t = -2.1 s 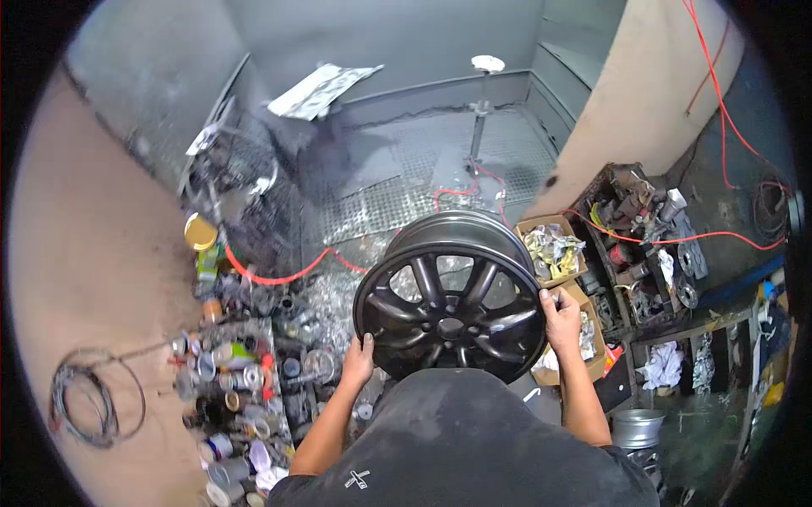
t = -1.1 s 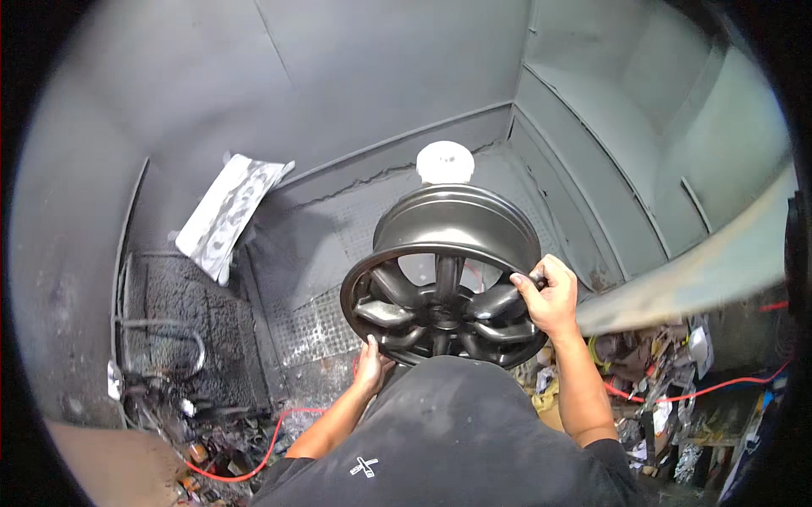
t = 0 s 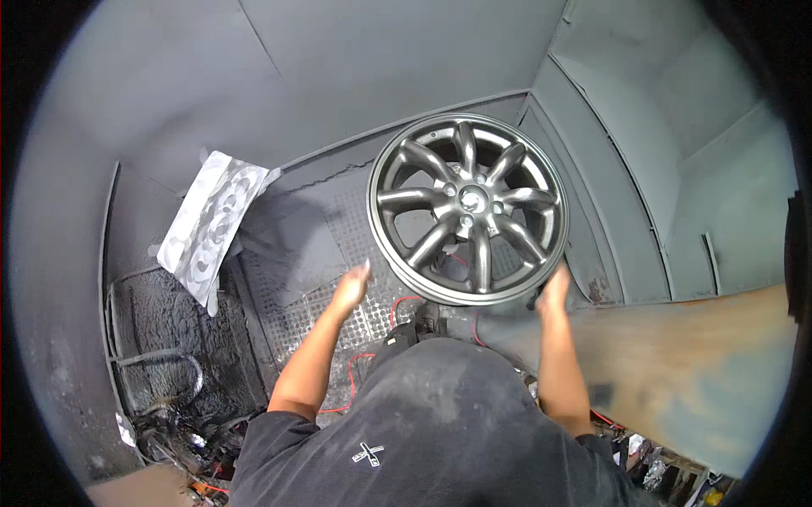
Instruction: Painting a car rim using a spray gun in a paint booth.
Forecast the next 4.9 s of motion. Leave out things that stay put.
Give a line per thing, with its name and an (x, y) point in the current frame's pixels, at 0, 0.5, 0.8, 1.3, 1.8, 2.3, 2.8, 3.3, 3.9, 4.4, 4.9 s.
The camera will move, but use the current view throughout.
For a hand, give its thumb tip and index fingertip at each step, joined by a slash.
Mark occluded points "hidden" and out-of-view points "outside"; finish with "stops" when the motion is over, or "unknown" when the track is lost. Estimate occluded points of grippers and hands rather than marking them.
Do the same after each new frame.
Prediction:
spray gun with paint cup and paper filter: (137, 444) (137, 444) (137, 444) (137, 444) (405, 153) (440, 164) (487, 218) (418, 274) (243, 303) (235, 335) (241, 407)
left hand: (367, 262)/(369, 281) (391, 356)/(392, 372) (421, 338)/(415, 345) (367, 194)/(351, 201) (380, 230)/(371, 227) (432, 274)/(419, 276) (430, 266)/(432, 255) (400, 300)/(405, 300) (333, 350)/(320, 335) (271, 381)/(270, 368) (262, 427)/(270, 428)
right hand: (564, 253)/(549, 248) (490, 356)/(492, 359) (538, 378)/(537, 383) (542, 347)/(546, 352) (484, 324)/(491, 316) (405, 218)/(425, 195) (457, 264)/(468, 237) (419, 318)/(417, 291) (277, 355)/(257, 324) (277, 385)/(254, 355) (289, 432)/(266, 418)

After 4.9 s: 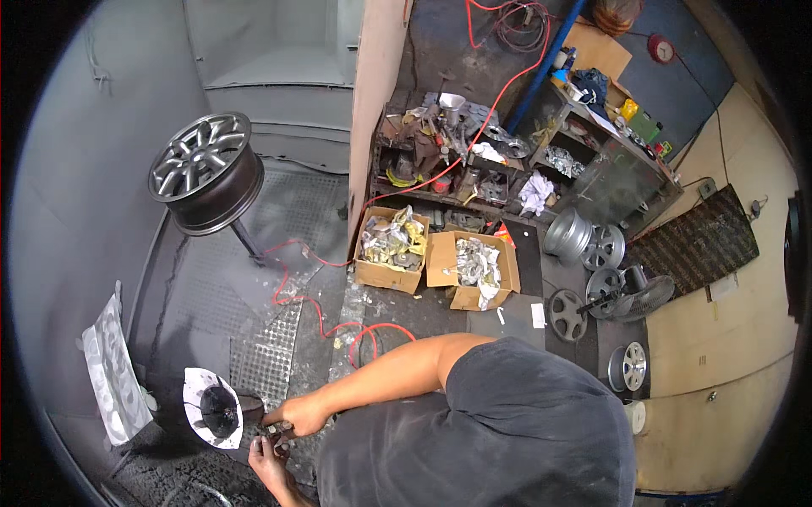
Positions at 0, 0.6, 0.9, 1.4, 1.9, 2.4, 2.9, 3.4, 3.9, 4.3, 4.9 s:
spray gun with paint cup and paper filter: (241, 416) (437, 217) (320, 250) (223, 382) (222, 403) (207, 380) (209, 372) (236, 383) (233, 386) (228, 382) (184, 390)
left hand: (262, 435)/(270, 436) (407, 242)/(412, 243) (312, 285)/(316, 280) (243, 408)/(246, 405) (252, 423)/(255, 415) (309, 387)/(309, 384) (269, 410)/(254, 405) (260, 407)/(261, 396) (264, 414)/(266, 404) (265, 414)/(247, 404) (307, 391)/(319, 376)
right hand: (289, 441)/(265, 427) (429, 267)/(428, 238) (341, 302)/(332, 278) (265, 412)/(246, 398) (282, 425)/(253, 406) (255, 406)/(232, 387) (254, 400)/(235, 381) (278, 404)/(259, 390) (278, 406)/(258, 396) (276, 402)/(255, 393) (241, 410)/(220, 398)

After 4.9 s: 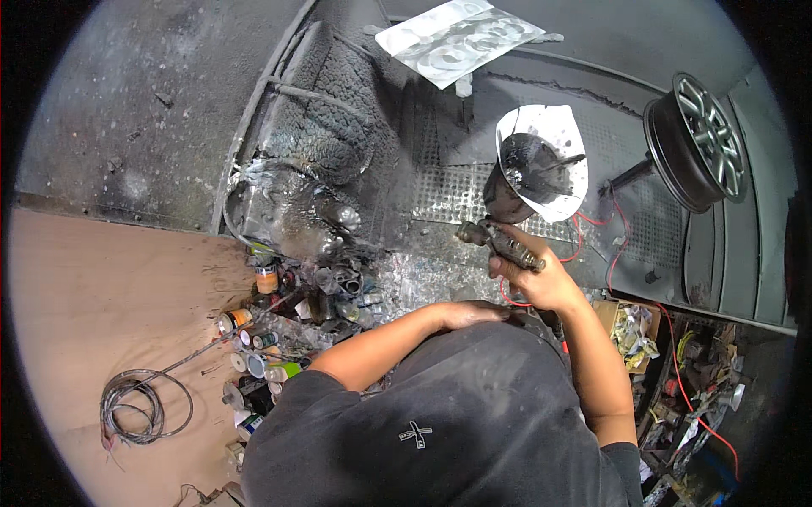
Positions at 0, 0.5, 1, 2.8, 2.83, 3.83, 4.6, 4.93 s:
spray gun with paint cup and paper filter: (520, 200) (634, 216) (747, 250) (780, 239) (778, 244) (735, 355) (732, 350) (728, 322)
left hand: (505, 317)/(515, 322) (594, 283)/(593, 291) (702, 212)/(706, 202) (706, 187)/(710, 214) (704, 193)/(707, 220) (689, 176)/(687, 165) (692, 155)/(694, 147) (689, 138)/(686, 137)
right hand: (495, 261)/(496, 229) (619, 259)/(617, 240) (725, 255)/(729, 241) (760, 224)/(764, 228) (758, 228)/(762, 233) (715, 338)/(720, 334) (713, 331)/(721, 326) (710, 306)/(716, 294)

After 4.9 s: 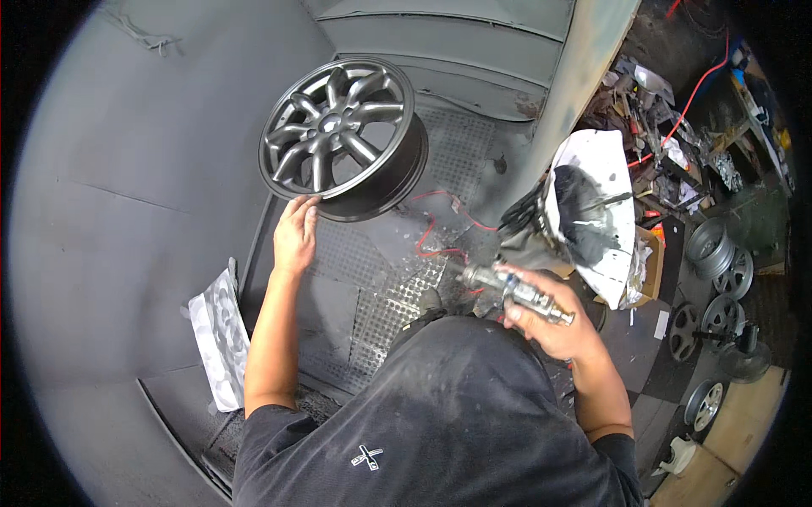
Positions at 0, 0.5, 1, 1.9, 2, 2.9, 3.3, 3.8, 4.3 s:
dark gray alloy car rim: (343, 137) (338, 142) (338, 146) (334, 154) (332, 156) (312, 182) (311, 181) (301, 199) (297, 195)
spray gun with paint cup and paper filter: (552, 247) (585, 215) (575, 243) (574, 289) (544, 314) (526, 328) (472, 351) (495, 341) (499, 322)
left hand: (313, 208)/(315, 200) (279, 201)/(285, 198) (327, 217)/(326, 202) (288, 242)/(293, 229) (279, 243)/(285, 231) (301, 275)/(298, 258) (277, 274)/(280, 259) (283, 284)/(280, 268) (278, 284)/(276, 269)
right hand: (510, 308)/(504, 267) (535, 263)/(537, 228) (530, 281)/(536, 248) (525, 330)/(529, 294) (502, 363)/(500, 325) (482, 358)/(489, 329) (443, 390)/(441, 360) (446, 368)/(451, 338) (454, 349)/(462, 322)

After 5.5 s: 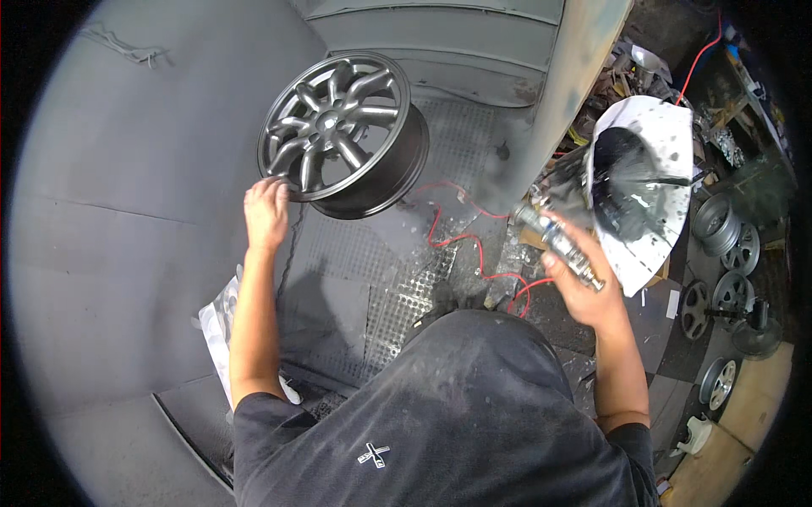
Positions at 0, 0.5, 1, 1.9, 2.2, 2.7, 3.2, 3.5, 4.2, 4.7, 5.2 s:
dark gray alloy car rim: (341, 133) (337, 136) (332, 141) (318, 163) (320, 160) (311, 177) stops
spray gun with paint cup and paper filter: (594, 215) (545, 246) (534, 274) (557, 280) (523, 297) (591, 319) (540, 320) (585, 285) (443, 230) (318, 80) (381, 40)
left hand: (286, 186)/(283, 179) (323, 209)/(320, 193) (283, 220)/(289, 209) (301, 248)/(299, 231) (288, 245)/(292, 230) (249, 275)/(247, 266) (431, 381)/(440, 372) (407, 371)/(404, 370) (408, 298)/(414, 294) (354, 269)/(361, 263) (354, 259)/(355, 254)
right hand: (547, 259)/(546, 218) (513, 298)/(509, 265) (498, 332)/(488, 292) (512, 317)/(515, 285) (488, 351)/(486, 320) (527, 349)/(537, 310) (504, 369)/(501, 338) (541, 331)/(546, 293) (418, 325)/(409, 272) (301, 161)/(339, 123) (367, 114)/(388, 81)

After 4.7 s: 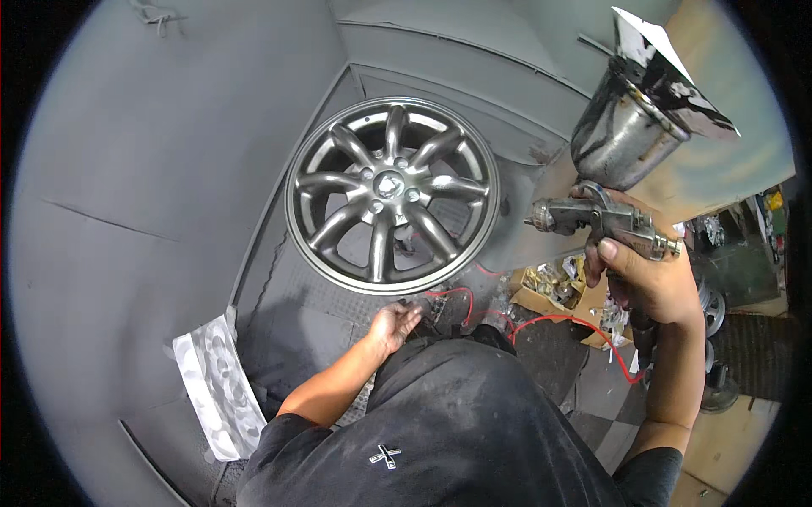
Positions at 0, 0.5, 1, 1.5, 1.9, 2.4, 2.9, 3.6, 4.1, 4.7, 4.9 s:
dark gray alloy car rim: (392, 195) (390, 196) (389, 195) (378, 203) (370, 206) (361, 210) stops
spray gun with paint cup and paper filter: (619, 165) (642, 147) (636, 173) (627, 135) (601, 180) (608, 156) (598, 179) (606, 176) (578, 223) (603, 192) (595, 211)
left hand: (406, 309)/(413, 303) (408, 299)/(408, 293) (403, 297)/(404, 292) (361, 289)/(371, 285) (314, 275)/(324, 270) (346, 300)/(361, 294) (292, 279)/(307, 267) (324, 291)/(342, 288) (319, 288)/(333, 282) (311, 283)/(330, 281) (288, 273)/(303, 263)
right hand: (601, 245)/(590, 203) (621, 210)/(613, 173) (622, 244)/(603, 204) (602, 199)/(599, 160) (580, 261)/(569, 212) (575, 224)/(574, 182) (568, 256)/(568, 207) (565, 248)/(570, 201) (541, 308)/(536, 253) (559, 260)/(569, 215) (555, 283)/(556, 238)

